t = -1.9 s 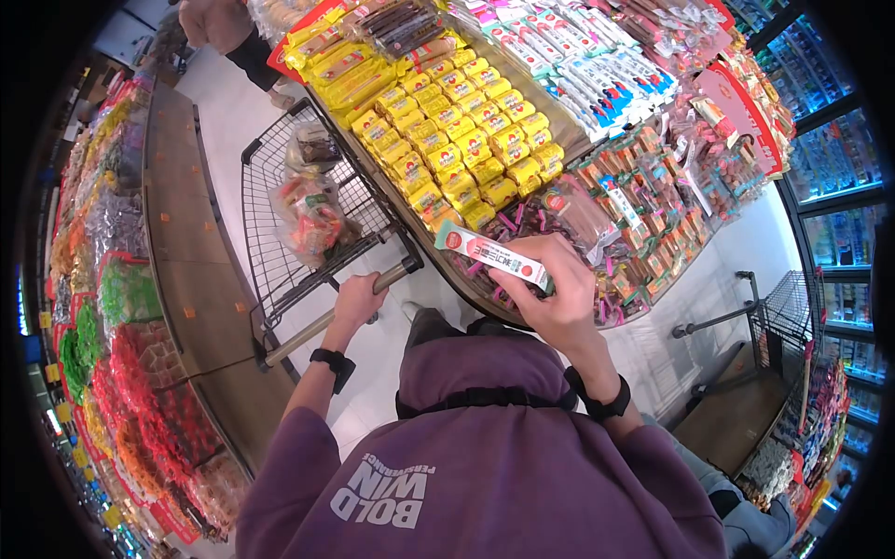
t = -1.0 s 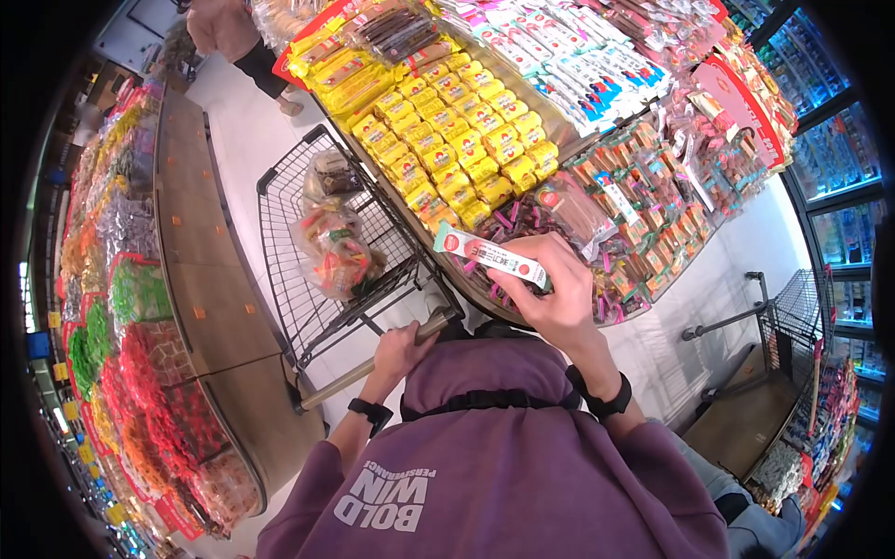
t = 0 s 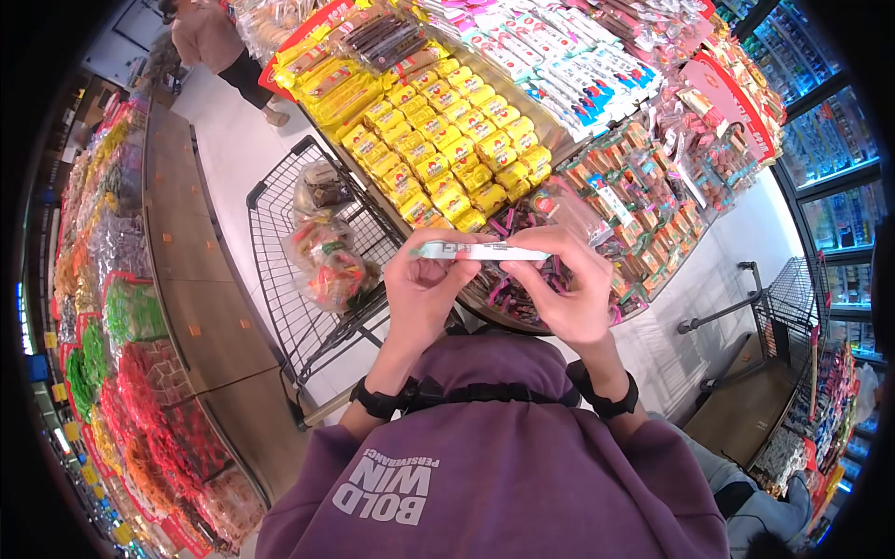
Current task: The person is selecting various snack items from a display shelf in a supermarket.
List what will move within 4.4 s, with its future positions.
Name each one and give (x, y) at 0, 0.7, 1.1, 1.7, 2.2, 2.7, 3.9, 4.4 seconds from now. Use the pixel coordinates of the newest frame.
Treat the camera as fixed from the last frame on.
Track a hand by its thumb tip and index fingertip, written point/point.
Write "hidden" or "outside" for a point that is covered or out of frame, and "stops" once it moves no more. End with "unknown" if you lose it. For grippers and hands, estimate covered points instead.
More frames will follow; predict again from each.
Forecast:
white snack bar with mint-green ends: (480, 253) (488, 253) (491, 259) (485, 188) (521, 29) (529, 37) hidden hidden
white snack bar with pink ends: hidden hidden hidden hidden hidden outside (495, 185) (470, 238)
left hand: (476, 259)/(468, 241) (487, 262)/(478, 235) (503, 277)/(486, 244) (494, 234)/(465, 184) (439, 231)/(430, 201) (443, 225)/(439, 199) (471, 208)/(486, 182) (452, 240)/(459, 217)
right hand: (507, 265)/(513, 244) (505, 275)/(521, 250) (507, 275)/(522, 250) (531, 207)/(524, 180) (527, 36)/(531, 27) (535, 19)/(541, 17) (526, 203)/(532, 176) (497, 263)/(507, 235)

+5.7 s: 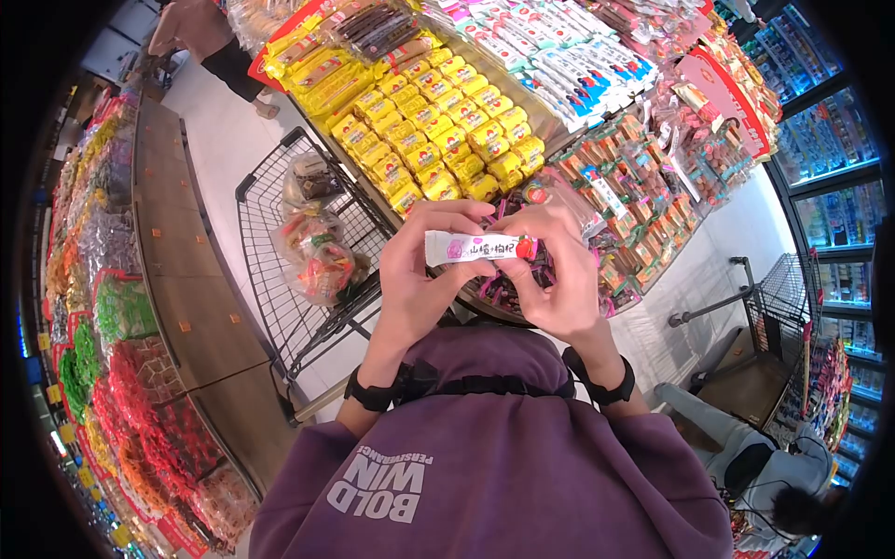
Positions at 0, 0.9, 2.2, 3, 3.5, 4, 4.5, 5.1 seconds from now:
white snack bar with pink ends: (481, 249) (460, 257) (475, 263) (481, 269) (480, 272) (480, 259) stops
left hand: (494, 267)/(474, 229) (475, 269)/(462, 239) (467, 279)/(449, 243) (491, 286)/(470, 254) (494, 291)/(478, 254) (496, 277)/(482, 246) (483, 281)/(461, 245) (483, 270)/(462, 238)
right hand: (500, 258)/(508, 232) (483, 267)/(484, 245) (495, 279)/(510, 248) (489, 282)/(501, 255) (485, 287)/(497, 258) (493, 277)/(510, 247) (498, 276)/(517, 244) (492, 259)/(504, 238)

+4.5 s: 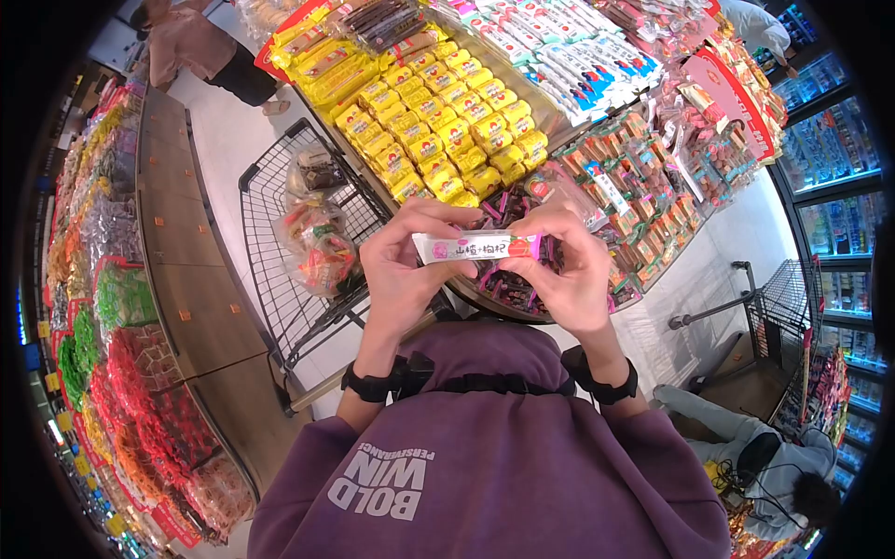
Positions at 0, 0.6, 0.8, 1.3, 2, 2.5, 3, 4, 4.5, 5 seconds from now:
white snack bar with pink ends: (475, 247) (473, 242) (476, 240) (477, 246) (484, 247) (490, 240) (491, 242) (484, 228) (498, 169) outside
left hand: (481, 270)/(460, 232) (481, 258)/(461, 225) (468, 254)/(452, 219) (456, 246)/(454, 234) (471, 249)/(466, 239) (463, 239)/(473, 236) (474, 241)/(467, 226) (476, 245)/(455, 203) (474, 234)/(439, 173) (444, 220)/(439, 191)
right hand: (496, 265)/(517, 233) (491, 247)/(503, 226) (493, 252)/(501, 234) (493, 247)/(493, 243) (487, 258)/(491, 237) (499, 243)/(497, 236) (490, 253)/(500, 239) (491, 246)/(503, 220) (521, 200)/(523, 177) outside

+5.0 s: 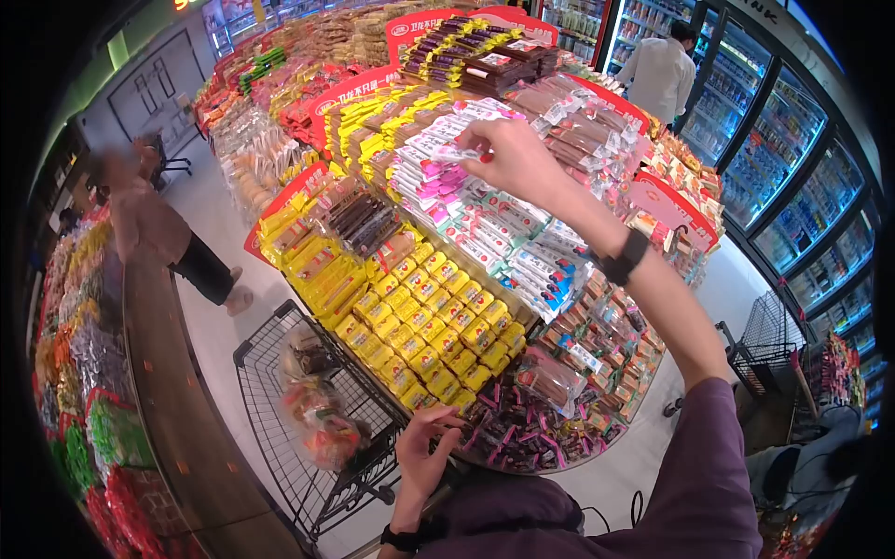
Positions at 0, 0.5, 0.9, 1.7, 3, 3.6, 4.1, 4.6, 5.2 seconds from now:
clear packet of brown fruit strips: (548, 379) (548, 379) (548, 379) (548, 379) (518, 425) (510, 431) (496, 447) (465, 467) (458, 529)
left hand: (457, 431)/(450, 409) (443, 428)/(438, 410) (446, 429)/(445, 417) (518, 449)/(526, 438) (497, 429)/(508, 416) (506, 462)/(514, 455) (469, 468)/(468, 443) (460, 506)/(447, 476) (439, 547)/(440, 538)
right hand: (469, 164)/(471, 148) (437, 143)/(440, 133) (522, 257)/(526, 248) (563, 413)/(576, 391) (549, 458)/(535, 450) (525, 436)/(511, 419) (519, 463)/(514, 448) (520, 484)/(506, 477) (476, 544)/(465, 540)

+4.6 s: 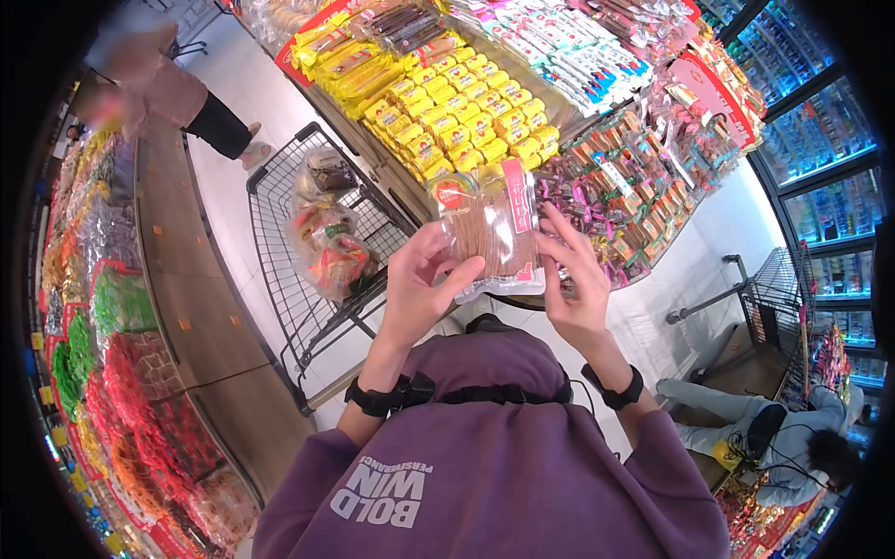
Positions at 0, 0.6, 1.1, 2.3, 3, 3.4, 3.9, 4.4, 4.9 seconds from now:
clear packet of brown fruit strips: (488, 233) (473, 301) (504, 300) (646, 190) (651, 214) (662, 229) (659, 215) (668, 225) (656, 208)
left hand: (480, 265)/(469, 224) (448, 314)/(453, 290) (487, 293)/(504, 281) (663, 219)/(665, 187) (677, 229)/(665, 201) (676, 225)/(673, 204) (688, 223)/(676, 200) (688, 219)/(677, 195) (683, 224)/(672, 218)
right hand: (551, 253)/(538, 227) (494, 313)/(484, 295) (541, 291)/(529, 286) (665, 212)/(656, 187) (684, 218)/(685, 191) (693, 226)/(699, 206) (699, 207)/(701, 181) (697, 225)/(702, 204) (691, 220)/(692, 210)

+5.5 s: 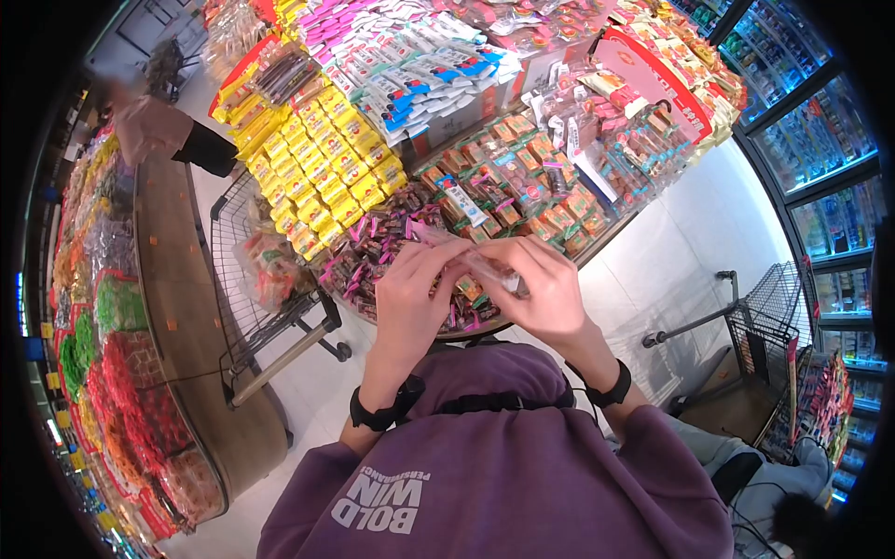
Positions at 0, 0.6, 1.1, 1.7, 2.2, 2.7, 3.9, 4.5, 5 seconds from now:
clear packet of brown fruit strips: (473, 261) (473, 224) (450, 242) (382, 324) (359, 361) (334, 326) (560, 87) outside hidden
left hand: (453, 267)/(462, 244) (453, 256)/(449, 250) (452, 282)/(436, 245) (379, 319)/(366, 293) (353, 351)/(342, 345) (331, 351)/(322, 318) (457, 227)/(459, 224) (458, 218)/(459, 215) (488, 204)/(487, 202)
right hand: (488, 274)/(489, 255) (485, 266)/(516, 264) (470, 272)/(470, 247) (390, 328)/(387, 303) (364, 365)/(361, 354) (344, 355)/(357, 312) (576, 116)/(585, 93) outside outside

